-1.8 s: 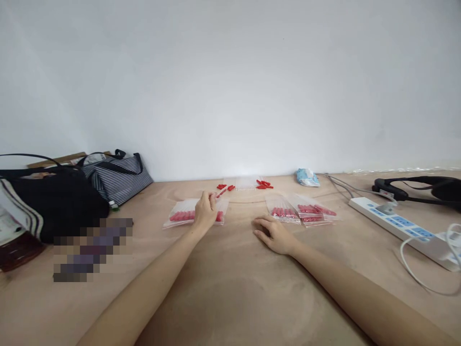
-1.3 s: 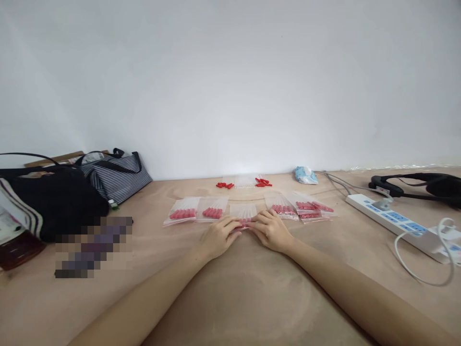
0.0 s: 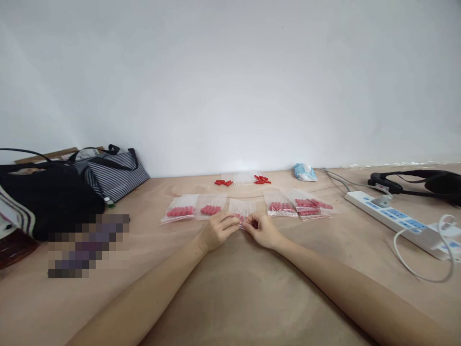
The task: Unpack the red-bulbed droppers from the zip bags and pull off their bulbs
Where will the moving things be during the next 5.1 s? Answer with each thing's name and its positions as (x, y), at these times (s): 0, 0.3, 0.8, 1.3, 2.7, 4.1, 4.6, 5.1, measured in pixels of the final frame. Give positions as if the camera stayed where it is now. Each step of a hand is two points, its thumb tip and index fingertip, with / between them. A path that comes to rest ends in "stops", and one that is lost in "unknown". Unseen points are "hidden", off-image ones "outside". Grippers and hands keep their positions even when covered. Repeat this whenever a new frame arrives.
clear zip bag: (241, 211) (240, 210) (241, 215) (247, 230) (235, 229) (233, 231) (233, 230) (226, 225)
bunch of red-bulbed droppers: (241, 216) (240, 216) (242, 222) (252, 229) (240, 226) (243, 227) (250, 219) (274, 200)
left hand: (237, 228)/(242, 229) (238, 226)/(242, 228) (241, 230)/(245, 234) (239, 238)/(244, 216) (224, 234)/(227, 228) (223, 234)/(228, 230) (217, 232)/(223, 226) (215, 237)/(217, 230)
right hand: (244, 225)/(244, 228) (245, 223)/(244, 228) (249, 219)/(248, 223) (269, 218)/(267, 225) (249, 236)/(252, 230) (245, 239)/(241, 226) (256, 228)/(253, 219) (273, 205)/(272, 200)

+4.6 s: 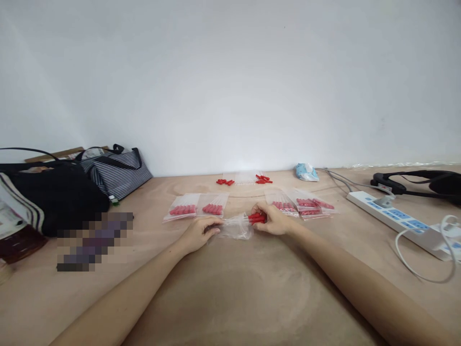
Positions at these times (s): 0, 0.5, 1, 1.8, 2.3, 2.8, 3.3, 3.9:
clear zip bag: (234, 229) (228, 223) (234, 225) (240, 226) (238, 216) (193, 202) (188, 204) (188, 204)
clear zip bag: (213, 205) (213, 205) (213, 205) (213, 205) (213, 205) (213, 205) (224, 206) (229, 211)
bunch of red-bulbed droppers: (251, 218) (275, 199) (261, 207) stops
bunch of red-bulbed droppers: (212, 208) (212, 208) (212, 208) (212, 208) (212, 208) (212, 208) (227, 210) (232, 215)
left hand: (219, 230)/(224, 224) (216, 235)/(219, 228) (239, 235)/(247, 224) (235, 212)/(231, 209) (225, 198)/(223, 199) (196, 200)/(198, 194) (229, 218)/(231, 222) (234, 225)/(234, 227)
right hand: (257, 227)/(254, 218) (275, 204)/(273, 199) (255, 214)/(255, 204) (267, 204)/(268, 204) (262, 211)/(264, 211) (254, 216)/(256, 211) (257, 214)/(255, 213) (241, 228)/(237, 228)

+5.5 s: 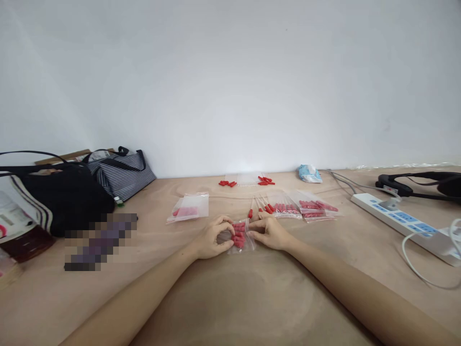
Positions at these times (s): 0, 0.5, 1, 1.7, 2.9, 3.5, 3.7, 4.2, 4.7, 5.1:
clear zip bag: (238, 236) (233, 227) (234, 232) (236, 232) (234, 233) (233, 237) (233, 237) (234, 236) (231, 236) (224, 235)
bunch of red-bulbed droppers: (238, 235) (234, 226) (239, 229) (253, 226) (259, 208) (253, 210) stops
pair of red-bulbed droppers: hidden hidden hidden hidden (245, 226) (241, 227) (243, 226) (255, 229) (286, 212) (260, 206)
left hand: (232, 241)/(235, 237) (233, 233)/(234, 224) (234, 237)/(235, 227) (228, 236)/(234, 224) (223, 236)/(231, 226) (225, 236)/(232, 225) (225, 235)/(230, 224) (226, 241)/(233, 228) (226, 245)/(232, 232) (238, 237)/(244, 226)
right hand: (249, 235)/(245, 231) (240, 237)/(239, 228) (242, 239)/(242, 233) (254, 236)/(254, 234) (255, 209)/(258, 209) (239, 228)/(242, 229) (245, 225)/(248, 226) (258, 234)/(255, 231) (286, 216)/(282, 213) (262, 204)/(259, 206)

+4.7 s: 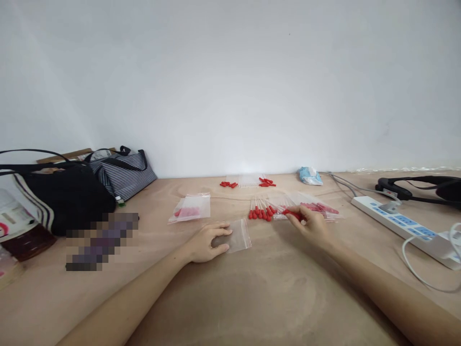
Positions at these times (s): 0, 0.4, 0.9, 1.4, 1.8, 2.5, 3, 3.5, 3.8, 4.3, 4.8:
clear zip bag: (233, 236) (227, 236) (231, 239) (178, 197) (186, 196) (179, 200) stops
clear zip bag: (187, 213) (187, 213) (187, 213) (187, 213) (190, 211) (219, 233) (226, 234) (238, 235) (240, 239) stops
pair of red-bulbed droppers: (288, 213) (261, 207) hidden hidden hidden (263, 210) stops
pair of red-bulbed droppers: hidden hidden hidden hidden hidden (225, 228) (239, 233) (241, 235) (242, 239) (240, 241) (239, 237)
bunch of red-bulbed droppers: (187, 212) (187, 212) (187, 212) (187, 212) (192, 211) (225, 235) (239, 237) (241, 240) stops
left hand: (228, 246)/(234, 233) (240, 238)/(246, 227) (221, 226)/(218, 227) (182, 197)/(180, 197) (188, 213)/(180, 207) (220, 241)/(217, 239) (251, 240)/(249, 219) (242, 227)/(253, 228) (243, 230)/(250, 237) (244, 233)/(248, 238) (237, 230)/(246, 227)
right hand: (288, 217)/(284, 215) (264, 205)/(261, 207) (259, 212)/(262, 213) (259, 217)/(260, 217) (260, 218)/(259, 219) (242, 245)/(235, 233) (250, 234)/(251, 237) (250, 234)/(252, 239) (253, 239)/(251, 242) (253, 237)/(249, 242) (257, 241)/(254, 245)

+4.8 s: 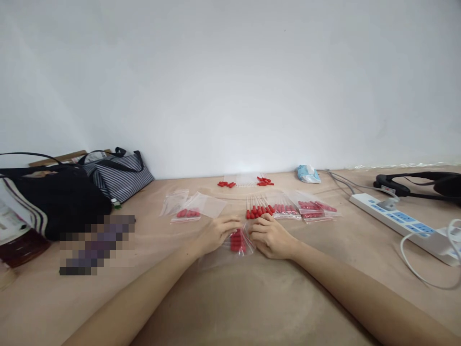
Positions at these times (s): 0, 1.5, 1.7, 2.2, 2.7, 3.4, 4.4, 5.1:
pair of red-bulbed droppers: (236, 237) (245, 238) (248, 239) (255, 226) (244, 203) (226, 211) stops
bunch of red-bulbed droppers: (236, 243) (237, 239) (237, 239) (237, 238) (232, 235) (234, 236) (248, 241) (264, 249)
left hand: (234, 230)/(243, 228) (229, 246)/(235, 227) (229, 248)/(234, 230) (227, 249)/(231, 229) (225, 254)/(229, 229) (225, 256)/(229, 229) (229, 260)/(234, 231) (228, 261)/(234, 231)
right hand: (254, 241)/(252, 246) (243, 250)/(244, 238) (250, 247)/(249, 238) (256, 231)/(256, 225) (249, 207)/(243, 205) (246, 236)/(245, 234) (250, 252)/(247, 240) (265, 258)/(258, 237)

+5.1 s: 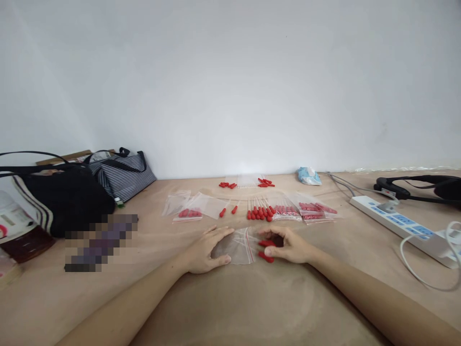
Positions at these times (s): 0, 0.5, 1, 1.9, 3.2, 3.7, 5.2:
clear zip bag: (235, 247) (236, 247) (234, 241) (172, 201) (169, 211) stops
clear zip bag: (189, 211) (189, 211) (189, 211) (189, 211) (222, 237) (226, 238) (240, 244)
bunch of red-bulbed droppers: (264, 249) (270, 245) (282, 217) (241, 208) (242, 212) stops
left hand: (229, 260)/(235, 231) (229, 260)/(236, 233) (229, 252)/(232, 231) (168, 204)/(162, 200) (244, 245)/(241, 253) (244, 249)/(243, 250) (229, 246)/(235, 236)
right hand: (266, 257)/(259, 237) (274, 251)/(270, 246) (282, 221)/(280, 216) (238, 217)/(239, 212) (255, 244)/(249, 235) (251, 244)/(249, 247) (248, 257)/(242, 238)

